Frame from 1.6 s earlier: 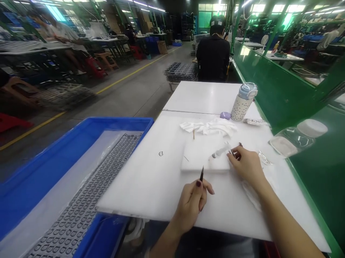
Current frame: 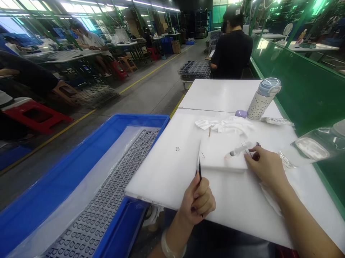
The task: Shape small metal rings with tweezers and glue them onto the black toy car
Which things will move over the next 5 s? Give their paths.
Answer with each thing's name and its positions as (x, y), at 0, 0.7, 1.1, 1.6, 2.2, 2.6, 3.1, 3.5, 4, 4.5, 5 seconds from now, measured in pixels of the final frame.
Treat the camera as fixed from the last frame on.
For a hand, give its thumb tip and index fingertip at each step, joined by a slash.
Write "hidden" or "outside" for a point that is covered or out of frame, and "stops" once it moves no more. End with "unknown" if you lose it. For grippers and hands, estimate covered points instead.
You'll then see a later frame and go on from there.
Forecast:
black tweezers: (199, 173) (226, 164) (237, 167) (238, 176) (238, 182) (227, 180) (227, 185) (227, 185) (226, 185) (227, 167) (228, 171)
black tweezers: (252, 156) (248, 156) (250, 157) (251, 164) (250, 163) (248, 156) stops
left hand: (198, 174)/(195, 197) (227, 170)/(223, 202) (234, 173)/(236, 206) (242, 178)/(239, 212) (244, 180)/(246, 201) (224, 168)/(249, 200) (227, 174)/(230, 213) (226, 176)/(228, 214) (227, 173)/(229, 211) (225, 171)/(230, 164) (222, 172)/(228, 171)

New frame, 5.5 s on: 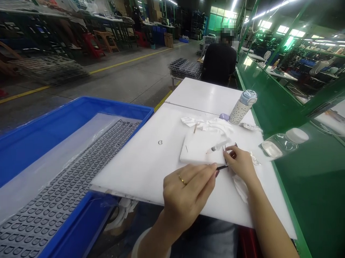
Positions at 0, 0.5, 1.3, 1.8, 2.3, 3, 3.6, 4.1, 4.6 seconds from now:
black tweezers: (218, 168) (220, 170) (221, 172) (222, 173) (212, 192) (200, 181) (198, 173) (207, 179) (207, 179)
black tweezers: (226, 153) (226, 154) (226, 155) (226, 155) (226, 155) (230, 149) (223, 166) (222, 172) (222, 173)
left hand: (211, 169)/(218, 169) (213, 171)/(221, 172) (214, 173)/(219, 172) (214, 174)/(219, 172) (213, 193)/(220, 195) (199, 180)/(202, 179) (196, 177)/(205, 169) (198, 185)/(212, 180) (198, 186)/(213, 181)
right hand: (225, 152)/(224, 152) (224, 152)/(224, 152) (224, 152)/(224, 152) (224, 152)/(224, 152) (224, 153)/(224, 154) (230, 151)/(231, 155) (222, 167)/(215, 166) (223, 173)/(215, 172) (223, 173)/(216, 173)

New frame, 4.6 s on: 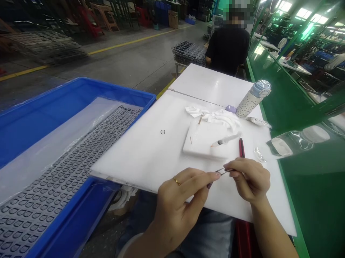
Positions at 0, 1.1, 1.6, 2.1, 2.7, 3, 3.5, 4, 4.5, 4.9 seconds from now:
black tweezers: (215, 176) (207, 179) (208, 170) (198, 168) (208, 174) (210, 175) stops
black tweezers: (231, 170) (240, 159) (239, 164) (221, 165) (222, 169) (222, 170) (221, 171) (221, 172) (221, 171) hidden
left hand: (204, 181)/(222, 179) (213, 171)/(215, 171) (208, 170)/(214, 166) (203, 166)/(207, 167) (210, 172)/(215, 174) (211, 174)/(215, 175) (212, 175)/(216, 177) (210, 175)/(215, 176) (212, 174)/(216, 180) (212, 174)/(214, 181)
right hand: (232, 170)/(224, 170) (237, 159)/(231, 157) (236, 162)/(229, 163) (220, 164)/(215, 169) (221, 170)/(216, 173) (222, 171)/(217, 175) (221, 171)/(217, 175) (221, 171)/(216, 176) (219, 169)/(216, 172) (218, 167)/(215, 170)

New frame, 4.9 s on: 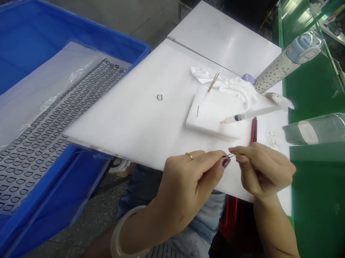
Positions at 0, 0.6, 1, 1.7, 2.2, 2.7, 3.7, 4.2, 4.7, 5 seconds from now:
black tweezers: hidden hidden hidden (262, 149) (261, 147) (258, 146) (244, 156) (241, 159) stops
left hand: (227, 159)/(227, 166) (225, 158)/(225, 170) (226, 158)/(228, 168) (227, 157)/(227, 178) (223, 155)/(227, 178) (226, 157)/(226, 178) (229, 162)/(225, 164) (230, 164)/(225, 167) (228, 164)/(225, 166) (231, 163)/(227, 162)
right hand: (235, 150)/(229, 154) (239, 150)/(231, 152) (245, 149)/(234, 150) (261, 149)/(243, 149) (257, 148)/(240, 146) (255, 147)/(242, 144) (243, 156)/(234, 158) (239, 159)/(232, 161) (237, 157)/(232, 159) (235, 155)/(229, 157)

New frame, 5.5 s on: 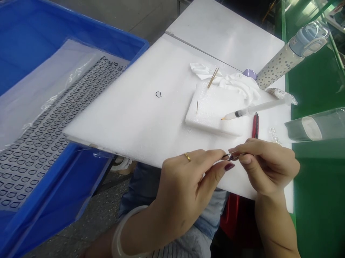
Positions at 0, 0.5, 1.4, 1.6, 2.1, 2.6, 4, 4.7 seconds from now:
black tweezers: (224, 158) (224, 158) (224, 159) (224, 159) (225, 159) (224, 160) (220, 160) (223, 165)
black tweezers: (238, 156) (239, 155) (239, 156) (239, 157) (238, 157) (239, 157) (266, 146) (269, 145)
left hand: (231, 161)/(229, 161) (229, 160)/(229, 158) (232, 162)/(230, 159) (232, 162)/(229, 159) (231, 162)/(230, 157) (230, 162)/(227, 157) (229, 162)/(228, 165) (231, 159)/(236, 187)
right hand: (236, 154)/(229, 153) (233, 154)/(232, 153) (236, 155)/(235, 152) (234, 155)/(234, 152) (234, 156)/(233, 151) (234, 155)/(235, 154) (266, 146)/(264, 139) (273, 144)/(265, 132)

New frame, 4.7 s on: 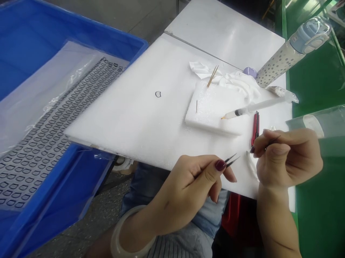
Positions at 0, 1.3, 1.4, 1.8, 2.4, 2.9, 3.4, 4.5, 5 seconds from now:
black tweezers: (223, 164) (220, 167) (220, 165) (217, 168) (216, 168) (215, 170) (216, 169) (207, 163) (210, 165)
black tweezers: (270, 144) (235, 153) (235, 152) (245, 154) (238, 153) (248, 150) (245, 154) (251, 151) (245, 155)
left hand: (230, 158)/(237, 186) (228, 153)/(227, 187) (228, 155)/(225, 185) (221, 152)/(220, 185) (217, 153)/(217, 188) (217, 153)/(218, 188) (221, 153)/(217, 188) (225, 159)/(223, 164) (226, 159)/(226, 164)
right hand: (274, 143)/(265, 131) (231, 154)/(230, 152) (230, 151)/(229, 152) (233, 151)/(233, 156) (234, 149)/(230, 155) (241, 145)/(242, 153) (236, 152)/(233, 158) (239, 150)/(235, 151) (236, 152)/(234, 159)

